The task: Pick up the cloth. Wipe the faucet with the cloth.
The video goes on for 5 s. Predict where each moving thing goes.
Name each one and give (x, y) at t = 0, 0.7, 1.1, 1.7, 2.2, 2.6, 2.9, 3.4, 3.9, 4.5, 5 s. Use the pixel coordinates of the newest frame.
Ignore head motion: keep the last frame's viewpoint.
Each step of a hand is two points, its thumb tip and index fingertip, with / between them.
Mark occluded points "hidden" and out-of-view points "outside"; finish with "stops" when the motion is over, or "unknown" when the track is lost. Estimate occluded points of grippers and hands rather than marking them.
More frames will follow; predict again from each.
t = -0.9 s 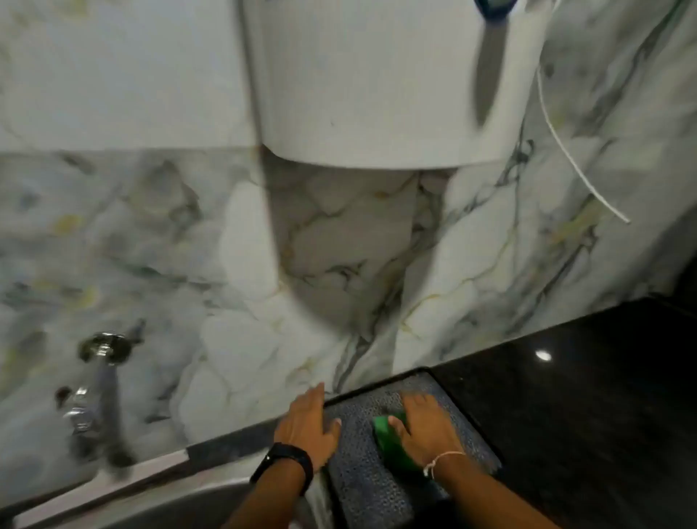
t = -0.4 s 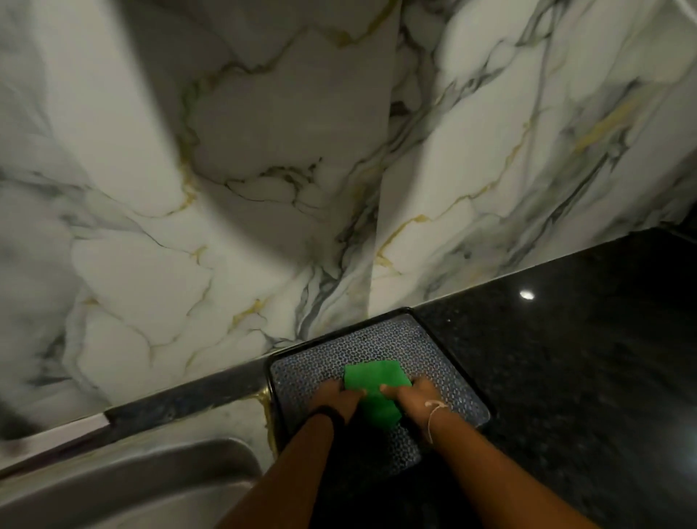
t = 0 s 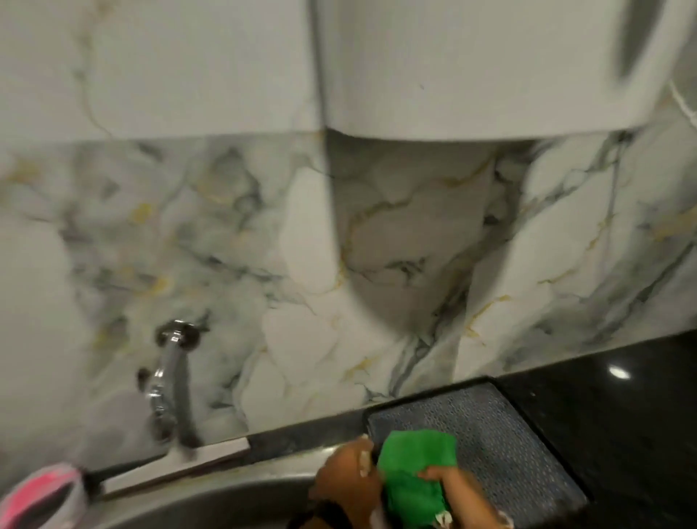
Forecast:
green cloth: (415, 471) (184, 342) (170, 350) (148, 363) (176, 342) (159, 346) (164, 355) (163, 391) (143, 373) (150, 389) (155, 373)
left hand: (381, 462)/(378, 441) (95, 232)/(107, 184) stops
right hand: (418, 486)/(416, 477) (199, 370)/(177, 336) unknown

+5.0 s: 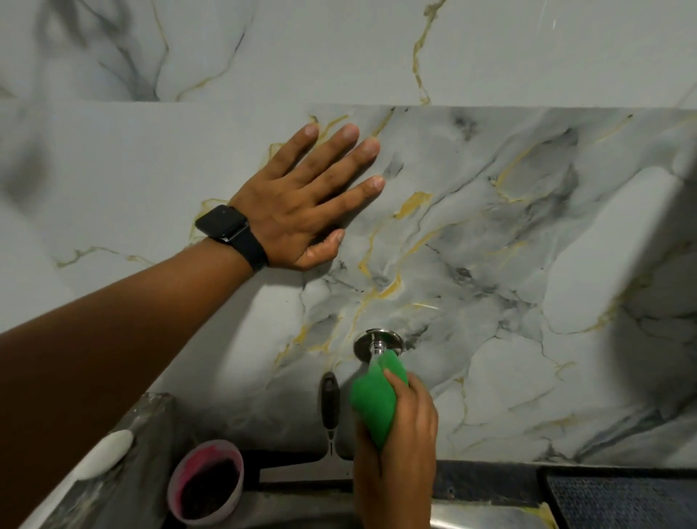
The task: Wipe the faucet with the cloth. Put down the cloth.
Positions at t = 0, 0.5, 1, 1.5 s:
green cloth: (377, 397) (364, 419) outside outside
left hand: (345, 216)/(379, 159) (346, 220)/(379, 161) (433, 424)/(403, 345) outside
right hand: (345, 426)/(378, 372) (349, 473)/(340, 449) (449, 492)/(447, 467) outside

